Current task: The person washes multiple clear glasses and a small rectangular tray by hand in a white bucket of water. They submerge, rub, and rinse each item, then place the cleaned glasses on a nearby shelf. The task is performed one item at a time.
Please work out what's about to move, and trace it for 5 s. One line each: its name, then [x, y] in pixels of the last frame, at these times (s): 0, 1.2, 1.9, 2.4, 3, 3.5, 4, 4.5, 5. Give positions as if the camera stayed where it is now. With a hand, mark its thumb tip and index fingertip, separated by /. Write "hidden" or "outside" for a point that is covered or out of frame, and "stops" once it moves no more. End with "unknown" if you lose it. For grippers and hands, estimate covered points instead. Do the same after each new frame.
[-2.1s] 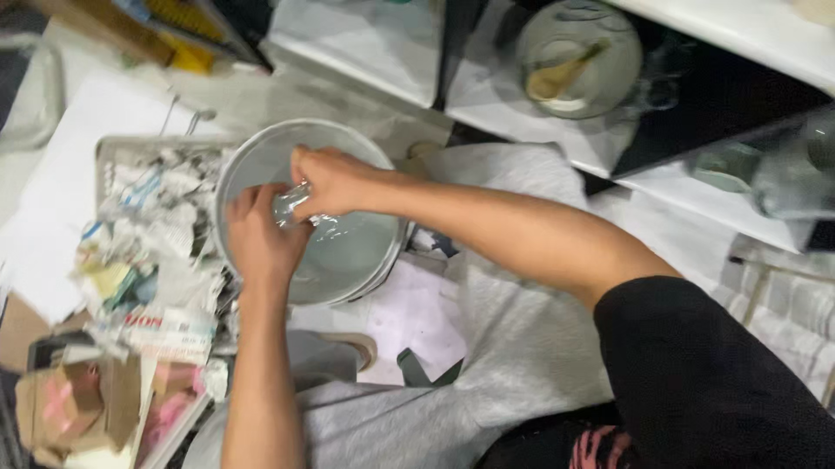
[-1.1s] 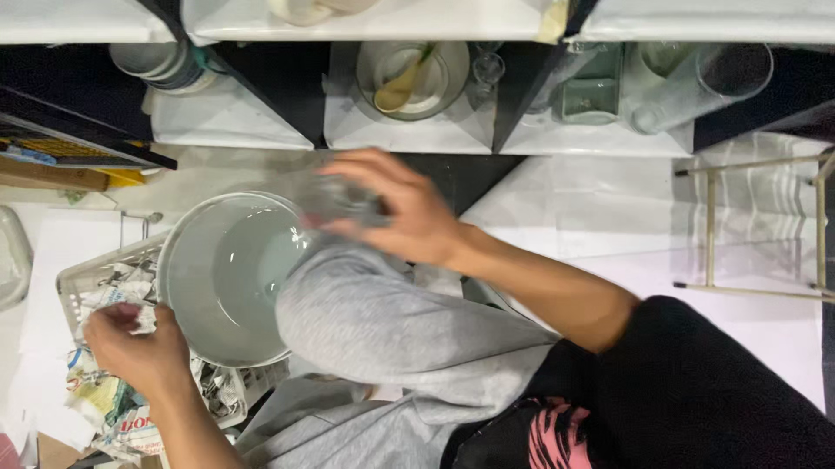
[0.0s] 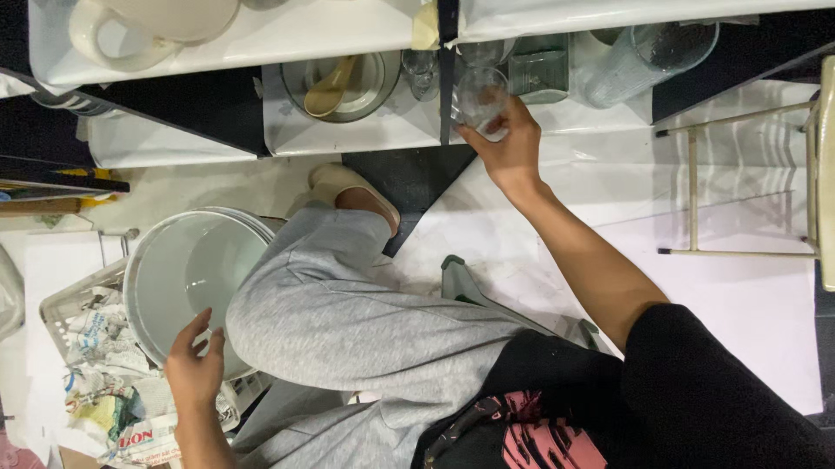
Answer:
small clear glass: [480, 99] [470, 100] [470, 100] [467, 96] [529, 56] [520, 56] hidden hidden hidden
green rectangular divided tray: [539, 73] [529, 98] [495, 211] [466, 218] [477, 221] stops
tall clear glass: [650, 61] [650, 61] [650, 61] [650, 61] [650, 61] [650, 61] [625, 66] [543, 54] [530, 52]
small pale green bowl: [603, 38] [603, 38] [603, 38] [603, 38] [603, 38] [603, 38] [603, 38] [603, 38] [598, 55]
left hand: [218, 331]/[206, 310] [88, 341]/[57, 323] [485, 216]/[484, 219] [460, 224]/[461, 217] [466, 230]/[467, 220] [462, 229]/[465, 221] [462, 226]/[467, 211] stops
right hand: [461, 130]/[485, 100] [515, 150]/[520, 130] [495, 264]/[498, 239] [457, 132]/[483, 111] [515, 73]/[537, 53] [527, 85]/[533, 74] [567, 93]/[615, 69] [511, 74]/[543, 53] [556, 76]/[598, 31]

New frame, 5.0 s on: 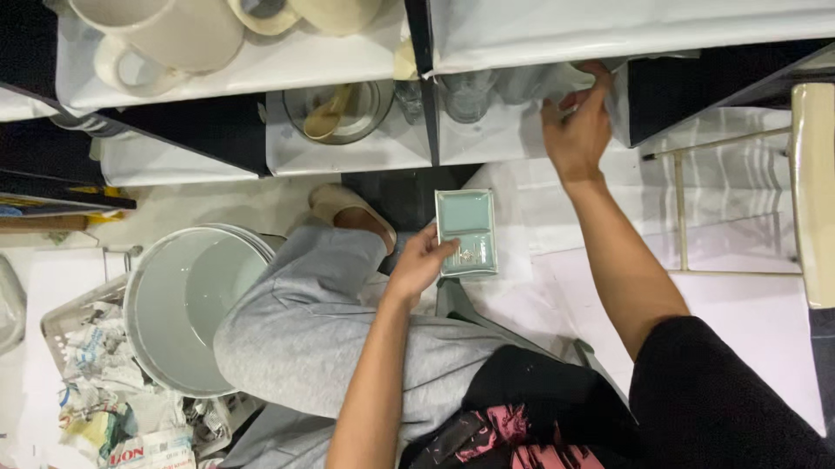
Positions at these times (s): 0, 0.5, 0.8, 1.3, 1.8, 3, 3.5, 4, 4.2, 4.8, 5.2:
green rectangular divided tray: [466, 232] [471, 227] [439, 262] [122, 344] [253, 303] [280, 287] [269, 284] [251, 276] [254, 274] [246, 288] [260, 285]
small pale green bowl: [582, 79] [587, 92] [500, 202] [81, 321] [250, 284] [262, 241] [248, 250] hidden hidden hidden hidden
left hand: [454, 239]/[456, 225] [459, 240]/[464, 229] [418, 282]/[425, 256] [127, 368]/[125, 348] [246, 322]/[245, 315] [272, 304]/[275, 303] [267, 296]/[271, 292] [253, 278]/[245, 286] [253, 273]/[248, 270] [222, 287]/[247, 290] [238, 297]/[262, 293]
right hand: [546, 97]/[584, 56] [558, 134]/[579, 126] [517, 235]/[523, 221] [235, 288]/[206, 260] [292, 274]/[279, 259] [291, 250]/[284, 239] [254, 270]/[273, 255] [258, 271]/[263, 269] [246, 264]/[253, 266] [206, 285]/[230, 274] [229, 295]/[250, 280]

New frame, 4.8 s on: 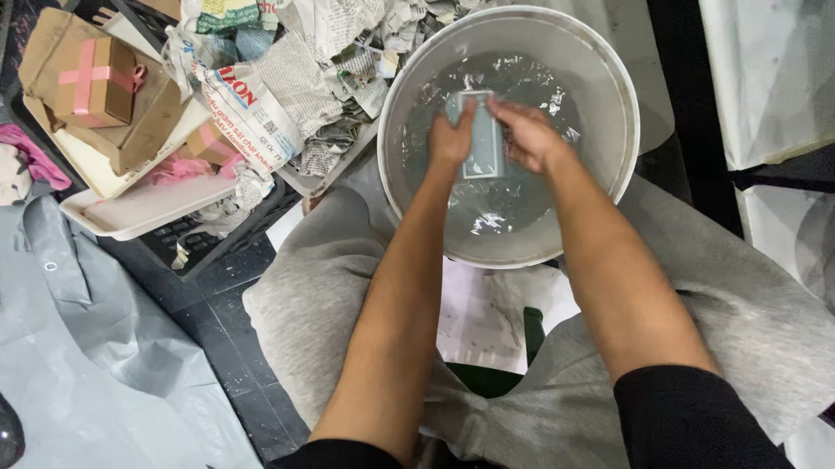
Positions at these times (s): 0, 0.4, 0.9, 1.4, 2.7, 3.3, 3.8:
green rectangular divided tray: [479, 134] [475, 140] [485, 137] [494, 137] [482, 165] [496, 143] [507, 139]
left hand: [475, 100]/[462, 119] [449, 105]/[448, 122] [446, 91]/[463, 122] [453, 119]/[477, 122] [468, 120]/[480, 126] [485, 119]/[477, 137] [517, 161]/[512, 153]
right hand: [494, 99]/[493, 106] [475, 123]/[482, 127] [489, 106]/[493, 116] [517, 102]/[501, 122] [481, 153]/[459, 131] [503, 118]/[509, 120] [498, 128]/[513, 128]

